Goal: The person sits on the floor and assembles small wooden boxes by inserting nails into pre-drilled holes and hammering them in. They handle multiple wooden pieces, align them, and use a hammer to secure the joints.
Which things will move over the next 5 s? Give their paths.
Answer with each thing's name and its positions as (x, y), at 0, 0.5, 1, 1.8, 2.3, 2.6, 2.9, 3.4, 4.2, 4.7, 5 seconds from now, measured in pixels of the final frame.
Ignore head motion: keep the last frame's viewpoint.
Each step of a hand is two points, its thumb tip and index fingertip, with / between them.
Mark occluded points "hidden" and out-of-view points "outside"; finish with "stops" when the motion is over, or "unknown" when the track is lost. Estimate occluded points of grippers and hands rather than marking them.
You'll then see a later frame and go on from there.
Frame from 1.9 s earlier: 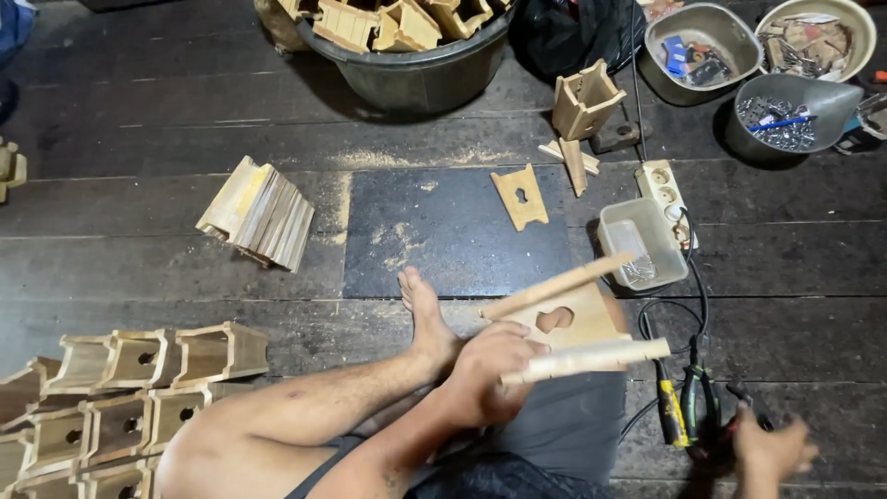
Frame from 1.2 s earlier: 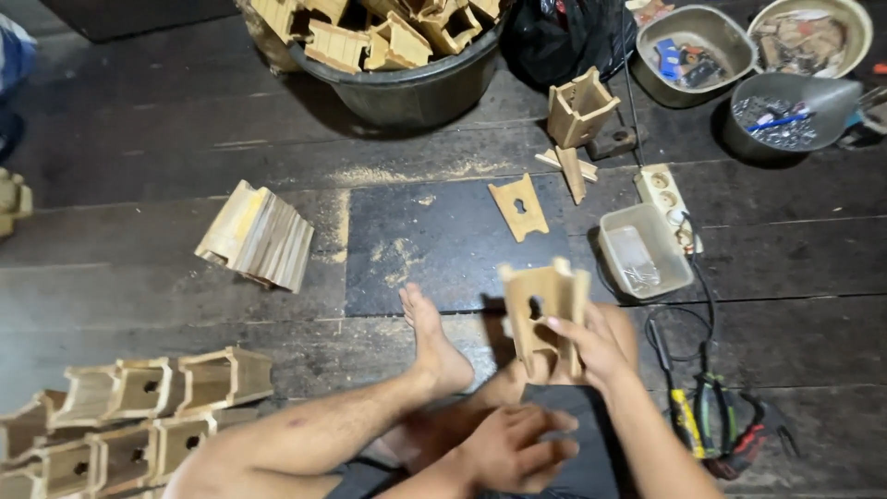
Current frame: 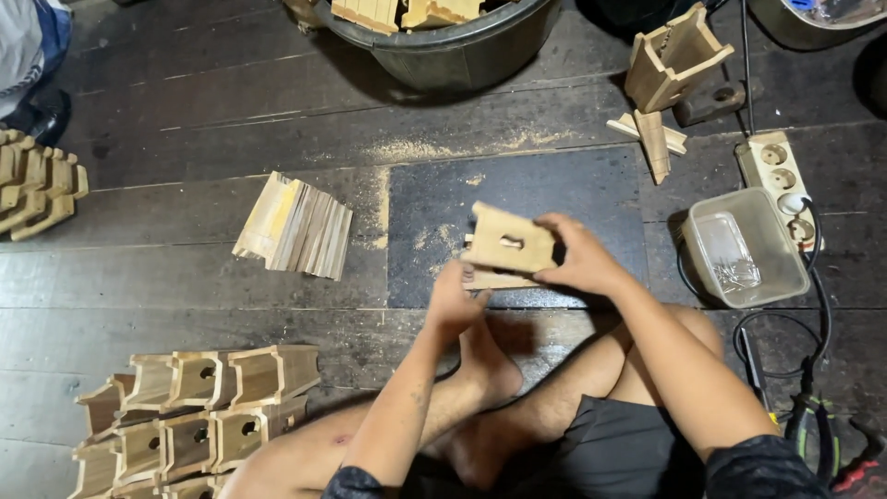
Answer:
three-sided wooden box: (499, 274) (528, 275) (528, 270) (528, 269) (530, 267) (529, 267) (529, 266) (530, 267) (531, 269) (532, 270) (524, 271)
flat wooden panel with keyhole: (511, 241) (528, 261) (527, 261) (527, 264) (526, 263) (524, 262) (522, 260) (521, 262) (533, 264) stops
yellow-handled tool with metal shaft: (761, 395) (761, 395) (761, 395) (761, 395) (761, 395) (761, 395) (761, 395) (761, 395) (761, 395) (776, 429) (742, 402)
small metal nail: hidden hidden hidden hidden (627, 258) (552, 271) (536, 284) (534, 286) hidden hidden hidden
left hand: (492, 292)/(470, 270) (514, 293)/(525, 239) (523, 294)/(519, 233) (526, 292)/(528, 236) (526, 290)/(529, 235) (526, 290)/(529, 235) (525, 286)/(530, 236) (525, 289)/(529, 236) (528, 286)/(528, 235) (529, 288)/(528, 237) (525, 291)/(524, 241)
right hand: (535, 281)/(538, 223) (547, 295)/(537, 231) (728, 246)/(740, 244) (733, 238)/(737, 237) (629, 257)/(636, 253) (560, 275)/(557, 274) (547, 280)/(547, 280) (545, 284)/(547, 287) (770, 435)/(819, 435) (754, 448)/(771, 447) (724, 413)/(737, 414)

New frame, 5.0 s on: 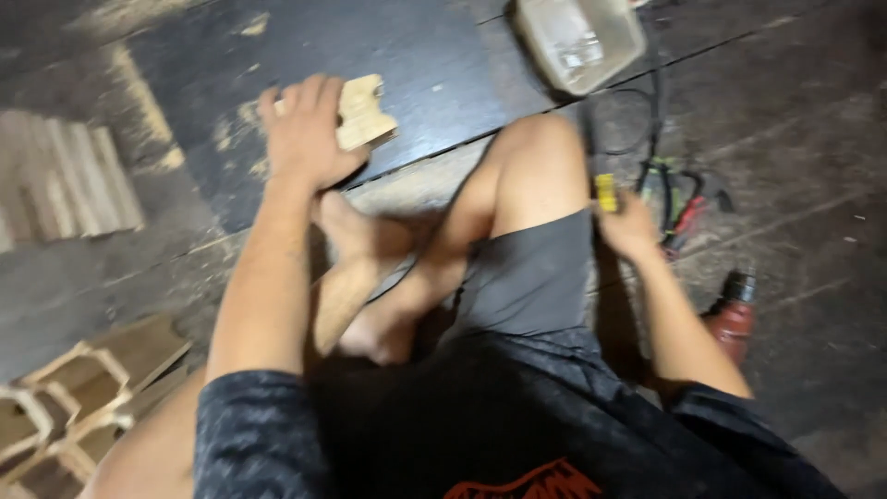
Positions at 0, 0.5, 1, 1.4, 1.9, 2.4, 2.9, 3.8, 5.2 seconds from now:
three-sided wooden box: (358, 125) (363, 123) (364, 122) (363, 120) (361, 119) (361, 114) (357, 111) (361, 101) (360, 123)
flat wooden panel with keyhole: (349, 115) (351, 113) (352, 114) (353, 112) (354, 111) (355, 107) (353, 103) (357, 92) (352, 113)
claw hammer with red and black handle: (689, 211) (699, 203) (715, 210) (549, 130) (412, 142) (403, 141) (405, 150) (434, 129) (441, 110)
left hand: (367, 149)/(343, 86) (369, 148)/(345, 79) (369, 149)/(344, 76) (372, 148)/(345, 76) (361, 152)/(344, 79) (360, 143)/(348, 78) (364, 136)/(343, 76) (353, 109)/(345, 66) (367, 158)/(346, 78)
right hand: (593, 203)/(604, 200) (671, 209)/(709, 203) (696, 203)/(722, 209) (549, 174)/(584, 119) (432, 174)/(440, 159) (426, 175)/(414, 127) (424, 180)/(420, 134) (437, 166)/(450, 116) (438, 150)/(453, 88)

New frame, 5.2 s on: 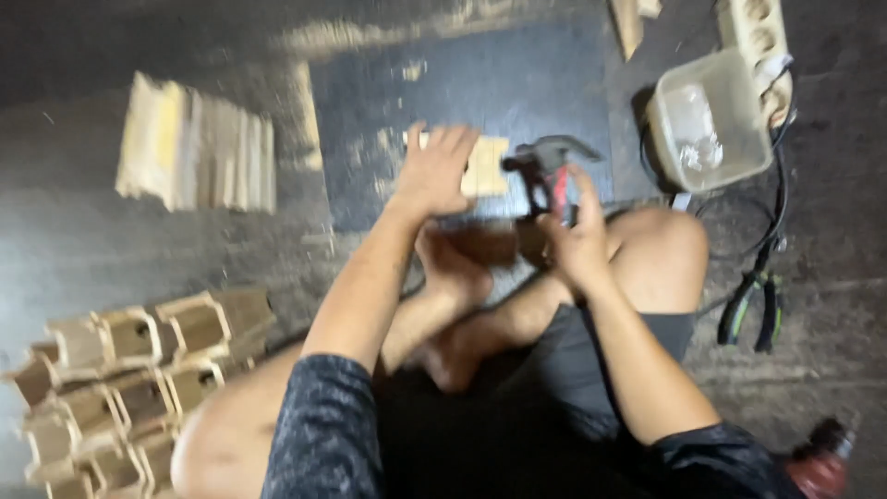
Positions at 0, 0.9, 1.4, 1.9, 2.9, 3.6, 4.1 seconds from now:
three-sided wooden box: (478, 175) (481, 157) (480, 157) (483, 167) (490, 155) (493, 158) (491, 150)
flat wooden panel with keyhole: (474, 165) (474, 147) (474, 147) (480, 156) (486, 148) stops
left hand: (475, 206)/(478, 135) (458, 203)/(449, 152) (449, 205)/(450, 150) (443, 206)/(461, 152) (457, 203)/(458, 159) (454, 197)/(462, 153) (456, 196)/(460, 146)
right hand: (544, 216)/(574, 165) (693, 141)/(701, 128) (685, 147)/(697, 146) (713, 135)/(723, 128) (536, 184)/(558, 144) (497, 210)/(539, 151) (522, 194)/(549, 143)

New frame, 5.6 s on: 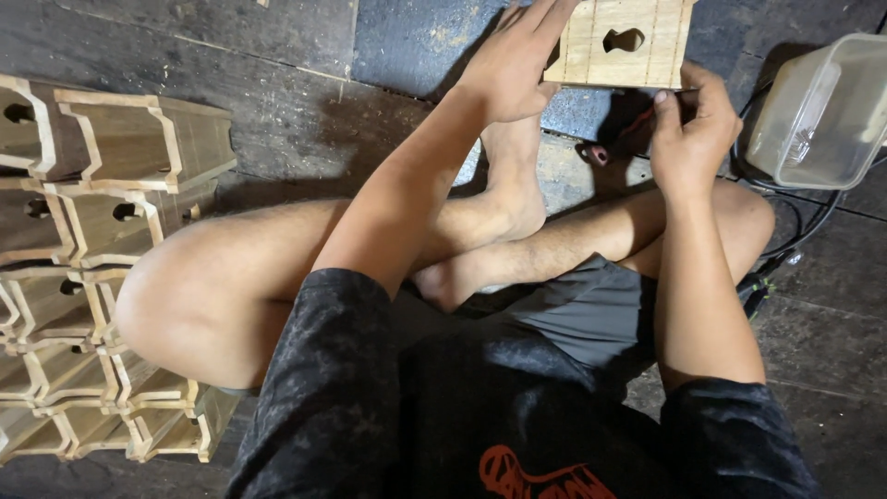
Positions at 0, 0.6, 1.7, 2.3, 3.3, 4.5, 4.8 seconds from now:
claw hammer with red and black handle: (635, 128) (635, 128) (635, 128) (635, 128) (635, 128) (616, 114) (625, 112)
small metal nail: (678, 91) (605, 76) (596, 75) (586, 78) hidden hidden hidden
right hand: (669, 95)/(677, 68) (608, 66)/(616, 69) (603, 73)/(605, 62) (604, 70)/(611, 47) (666, 111)/(708, 124) (616, 157)/(616, 83) (620, 160)/(625, 81)

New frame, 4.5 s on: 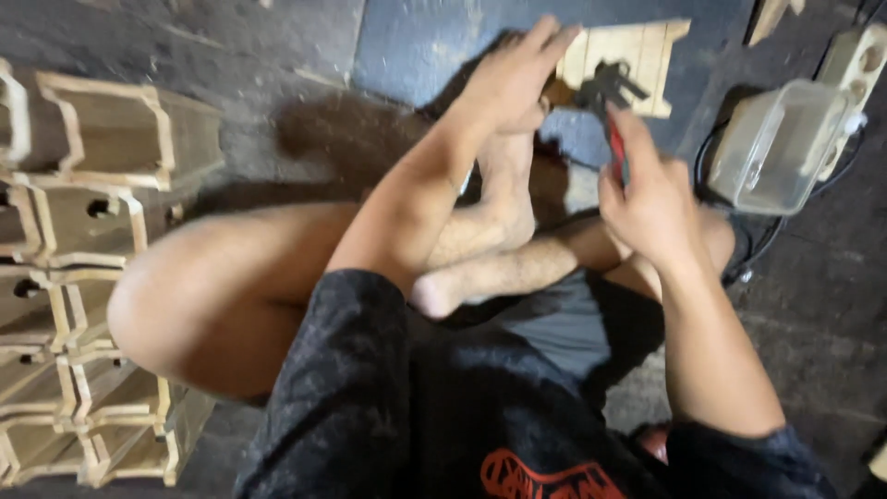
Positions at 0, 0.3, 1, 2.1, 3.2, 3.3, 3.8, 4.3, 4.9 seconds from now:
three-sided wooden box: (621, 78) (619, 79) (622, 71) (626, 56) (617, 67) (621, 75) (616, 79) (610, 84) (620, 71)
flat wooden panel with keyhole: (619, 68) (618, 68) (622, 60) (625, 46) (617, 58) (620, 66) (615, 69) (611, 73) (618, 61)
claw hammer with red and black handle: (613, 132) (621, 130) (614, 133) (617, 123) (643, 117) (614, 132) (606, 135) (613, 144) (615, 141)
left hand: (537, 99)/(576, 29) (541, 103)/(577, 31) (555, 85)/(583, 24) (554, 77)/(588, 12) (545, 106)/(578, 22) (558, 104)/(583, 26) (545, 114)/(573, 31) (537, 131)/(570, 43) (545, 101)/(580, 25)
right hand: (611, 170)/(615, 103) (616, 173)/(622, 102) (603, 175)/(617, 115) (610, 161)/(619, 90) (625, 155)/(653, 91) (606, 168)/(614, 109) (584, 164)/(611, 108) (593, 180)/(621, 123) (602, 168)/(614, 143)

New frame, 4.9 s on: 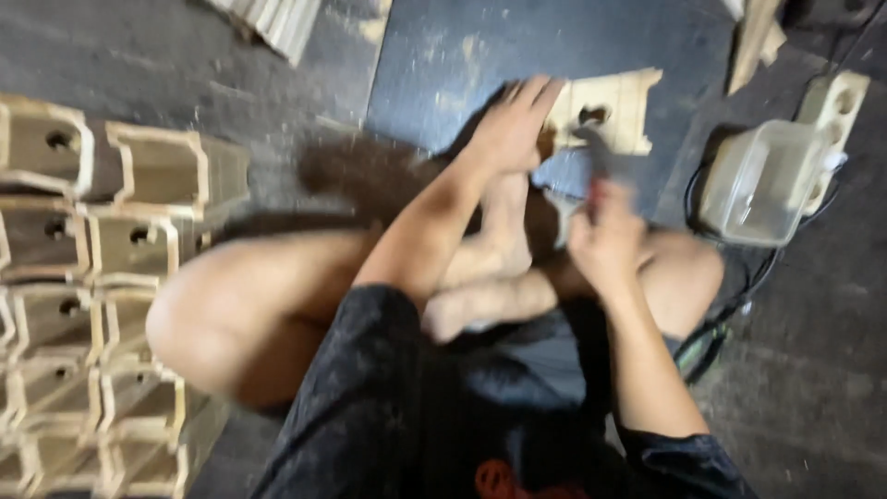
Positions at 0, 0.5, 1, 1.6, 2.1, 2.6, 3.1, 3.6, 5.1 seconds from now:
three-sided wooden box: (599, 122) (591, 125) (573, 122) (577, 97) (560, 110) (550, 117) (549, 113) (553, 116) (571, 112)
flat wooden panel with keyhole: (596, 114) (590, 118) (577, 108) (577, 84) (567, 92) (556, 102) (560, 100) (563, 104) (578, 96)
claw hammer with red and black handle: (596, 183) (575, 189) (651, 233) (682, 245) (641, 208) (610, 220) (597, 228) stops
left hand: (534, 147)/(561, 84) (531, 152)/(555, 87) (526, 134)/(564, 64) (551, 143)/(584, 71) (569, 38)/(548, 24) (545, 58)/(546, 36) (553, 54)/(553, 40) (561, 45)/(545, 40) (567, 38)/(566, 34)
right hand: (585, 206)/(595, 184) (564, 212)/(582, 177) (611, 256)/(658, 225) (638, 253)/(684, 225) (620, 204)/(639, 182) (603, 187)/(660, 145) (549, 151)/(591, 75) (552, 149)/(593, 75) (720, 197)/(714, 187)

